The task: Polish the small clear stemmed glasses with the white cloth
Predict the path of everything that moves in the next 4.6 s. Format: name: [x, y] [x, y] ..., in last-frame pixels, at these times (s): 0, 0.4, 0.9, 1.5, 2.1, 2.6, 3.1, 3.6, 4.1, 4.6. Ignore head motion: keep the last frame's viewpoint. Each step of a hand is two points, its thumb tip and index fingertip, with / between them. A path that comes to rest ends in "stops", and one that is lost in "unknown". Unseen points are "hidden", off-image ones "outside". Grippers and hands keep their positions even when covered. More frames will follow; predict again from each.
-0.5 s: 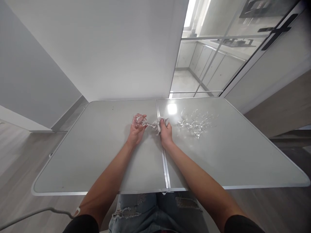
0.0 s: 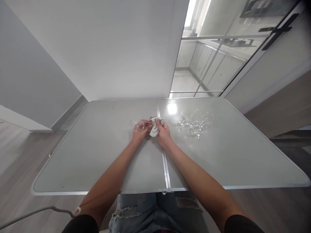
small clear stemmed glass: [141, 126] [139, 127] [140, 127] [141, 127] [151, 123] [154, 127] [145, 116] [151, 122] [184, 134] [189, 128]
white cloth: [155, 127] [153, 126] [154, 128] [156, 126] [158, 128] [159, 122] [154, 130] [156, 132] [186, 148] [190, 141]
left hand: [152, 125]/[150, 125] [151, 125]/[150, 123] [150, 124]/[149, 122] [153, 127]/[151, 125] [157, 129]/[153, 134] [156, 131]/[151, 137] [150, 126]/[150, 128] [151, 128]/[153, 128] stops
right hand: [157, 120]/[154, 119] [157, 121]/[154, 121] [155, 121]/[154, 123] [157, 120]/[156, 121] [163, 117]/[160, 120] [160, 122]/[157, 118] [158, 126]/[154, 124] [152, 127]/[150, 123] [183, 137]/[183, 135] [189, 129]/[189, 131]

